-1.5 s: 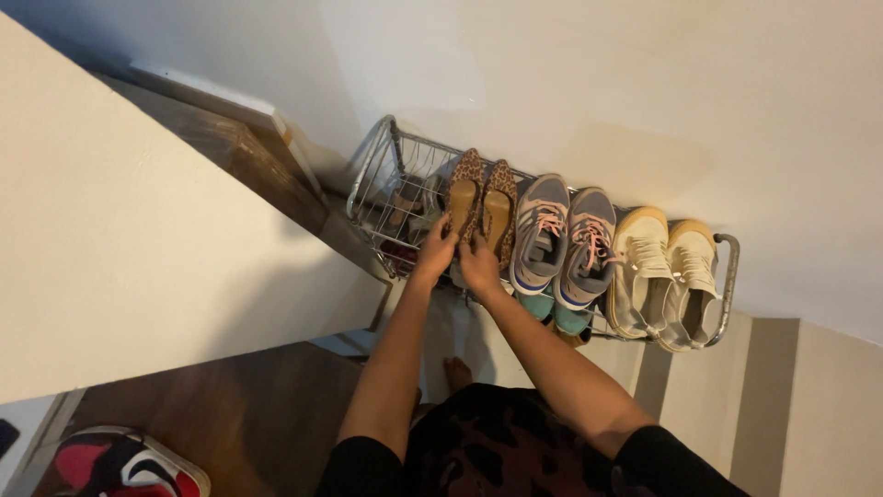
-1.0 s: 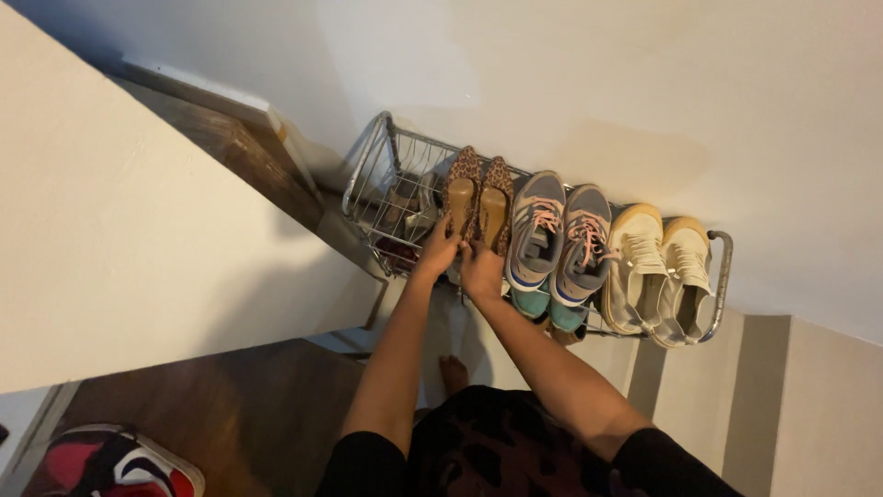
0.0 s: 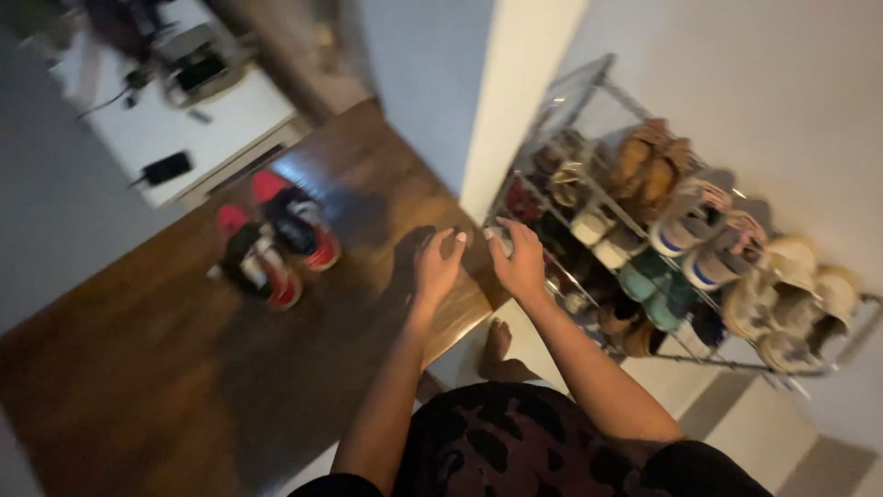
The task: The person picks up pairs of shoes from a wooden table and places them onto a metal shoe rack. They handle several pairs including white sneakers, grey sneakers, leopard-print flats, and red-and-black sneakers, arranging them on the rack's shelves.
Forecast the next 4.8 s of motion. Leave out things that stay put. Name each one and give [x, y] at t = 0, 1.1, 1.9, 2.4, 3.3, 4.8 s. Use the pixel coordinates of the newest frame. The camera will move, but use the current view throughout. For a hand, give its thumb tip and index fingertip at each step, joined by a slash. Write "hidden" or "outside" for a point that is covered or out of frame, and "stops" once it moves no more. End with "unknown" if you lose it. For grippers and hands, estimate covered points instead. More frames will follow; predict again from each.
red-and-black sneaker: [297, 221] [281, 214] [291, 221] [363, 239] [557, 191] [620, 128]
left hand: [462, 233]/[451, 229] [286, 235]/[278, 242] [277, 234]/[276, 233] [353, 244]/[350, 246] [545, 187]/[539, 190] [608, 112]/[597, 115]
right hand: [490, 236]/[497, 220] [292, 234]/[310, 206] [296, 227]/[306, 225] [372, 245]/[380, 248] [573, 202]/[573, 204] [614, 134]/[625, 134]

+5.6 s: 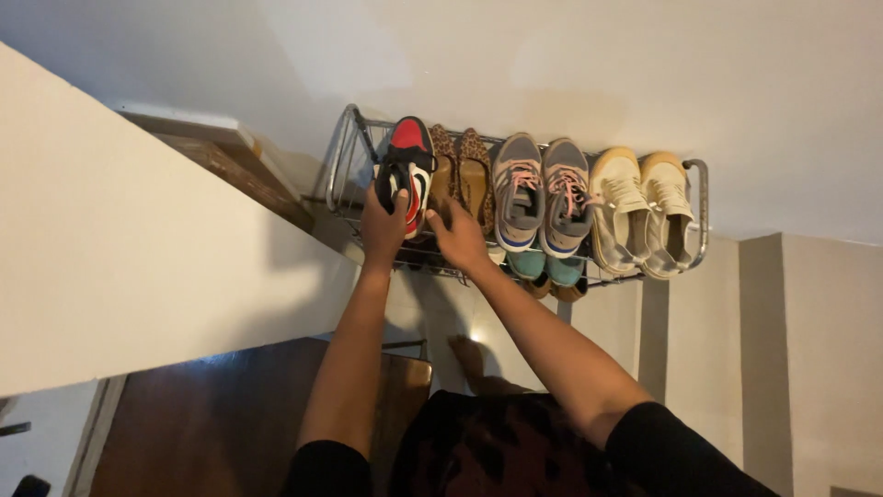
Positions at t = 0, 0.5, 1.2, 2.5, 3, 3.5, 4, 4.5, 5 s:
red-and-black sneaker: outside outside outside [211, 471] [309, 416] [392, 344] [413, 278] [390, 198] [351, 162]
left hand: [408, 187]/[379, 179] [364, 305]/[347, 295] outside outside [293, 489]/[297, 472] [384, 423]/[379, 395] [392, 351]/[385, 325] [353, 252]/[354, 237] [309, 184]/[319, 184]
right hand: [428, 209]/[443, 198] [376, 299]/[381, 282] outside outside [316, 467]/[321, 441] [414, 424]/[414, 389] [428, 379]/[445, 338] [399, 303]/[414, 258] [376, 226]/[389, 190]

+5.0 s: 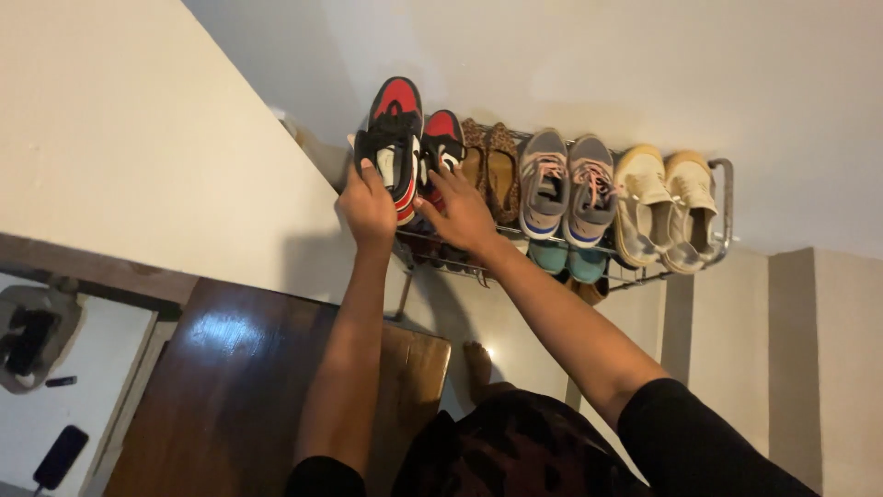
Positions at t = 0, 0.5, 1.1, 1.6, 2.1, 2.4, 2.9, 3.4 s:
left hand: [360, 156]/[366, 160] [352, 151]/[363, 163] [362, 149]/[372, 156] [377, 159]/[383, 169] [374, 159]/[378, 168] [380, 160]/[382, 166] [382, 156]/[378, 155] [406, 170]/[370, 163]
right hand: [415, 205]/[428, 173] [426, 207]/[418, 182] [444, 206]/[431, 189] [447, 208]/[436, 194] [449, 206]/[433, 190] [443, 207]/[430, 192] [432, 207]/[426, 180] [433, 204]/[439, 163]

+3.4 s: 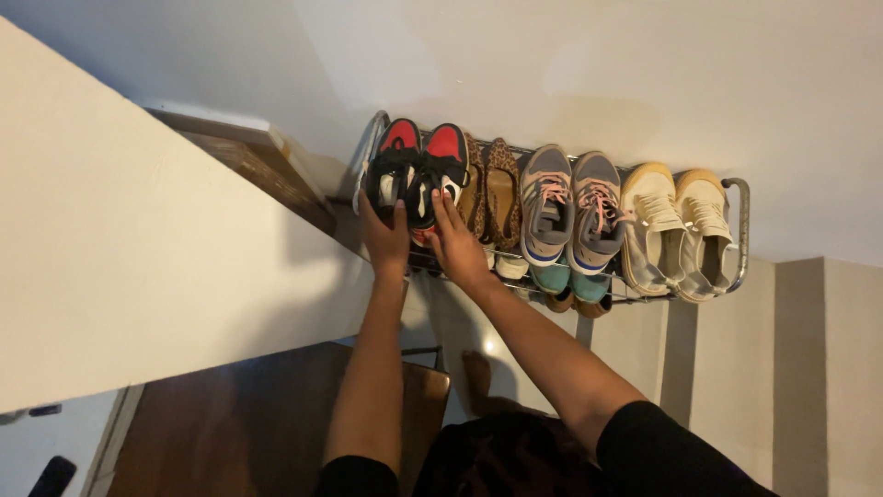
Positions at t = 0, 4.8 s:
left hand: [397, 198]/[360, 188] outside
right hand: [427, 234]/[433, 191] outside

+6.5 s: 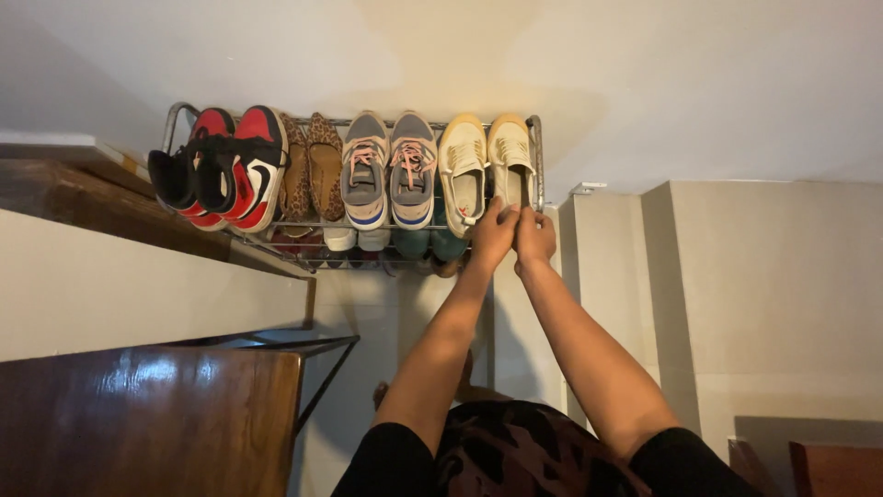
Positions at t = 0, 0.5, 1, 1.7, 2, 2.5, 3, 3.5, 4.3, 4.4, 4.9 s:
white sneaker with tan sole: [512, 166] [509, 162] [411, 187] [243, 354] [210, 388] [202, 394] [194, 403] stops
left hand: [517, 205]/[499, 198] [514, 208]/[489, 197] [434, 240]/[404, 229] [267, 388]/[252, 389] [244, 405]/[221, 408] [241, 418]/[219, 421] [239, 419]/[219, 417] [218, 408]/[179, 405] [447, 227]/[433, 220] [453, 218]/[438, 214] [465, 206]/[448, 203]
right hand: [523, 208]/[530, 215] [522, 211]/[519, 214] [439, 247]/[448, 239] [286, 378]/[291, 363] [239, 409]/[250, 396] [241, 407]/[248, 391] [227, 421]/[240, 398] [235, 384]/[246, 355] [465, 211]/[484, 200] [462, 207]/[485, 197] [461, 208]/[476, 193]

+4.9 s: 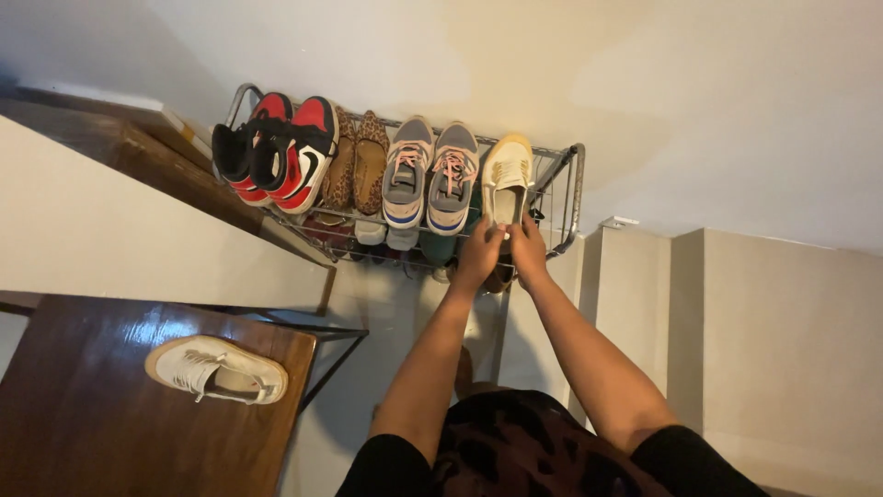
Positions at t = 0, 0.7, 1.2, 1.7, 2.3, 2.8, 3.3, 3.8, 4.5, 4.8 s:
white sneaker with tan sole: [506, 182] [395, 197] [242, 351] [175, 436] [187, 431] [190, 426] [196, 423] stops
left hand: [508, 219]/[490, 215] [407, 249]/[379, 229] [270, 398]/[242, 388] [221, 454]/[195, 457] [235, 447]/[208, 450] [237, 445]/[217, 445] [262, 367]/[216, 359] [426, 251]/[414, 236] [436, 198]/[426, 202] [445, 201]/[429, 202]
right hand: [504, 221]/[518, 209] [407, 259]/[414, 228] [283, 398]/[276, 364] [226, 446]/[211, 424] [224, 446]/[214, 429] [241, 425]/[229, 407] [283, 356]/[275, 337] [445, 229]/[454, 216] [454, 196]/[468, 196] [462, 200]/[472, 200]

